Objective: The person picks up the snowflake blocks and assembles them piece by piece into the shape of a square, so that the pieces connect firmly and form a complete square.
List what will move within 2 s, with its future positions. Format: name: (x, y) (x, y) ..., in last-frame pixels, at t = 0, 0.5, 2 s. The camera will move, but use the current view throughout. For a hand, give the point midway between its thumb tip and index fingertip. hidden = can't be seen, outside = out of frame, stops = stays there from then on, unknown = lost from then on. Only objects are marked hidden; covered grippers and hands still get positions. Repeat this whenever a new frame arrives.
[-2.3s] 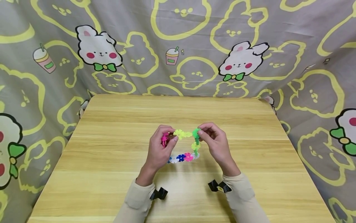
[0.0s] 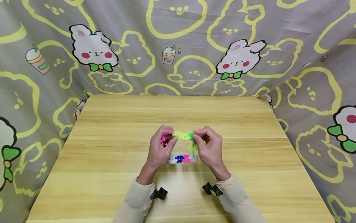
right hand: (193, 135) (199, 129) (193, 133)

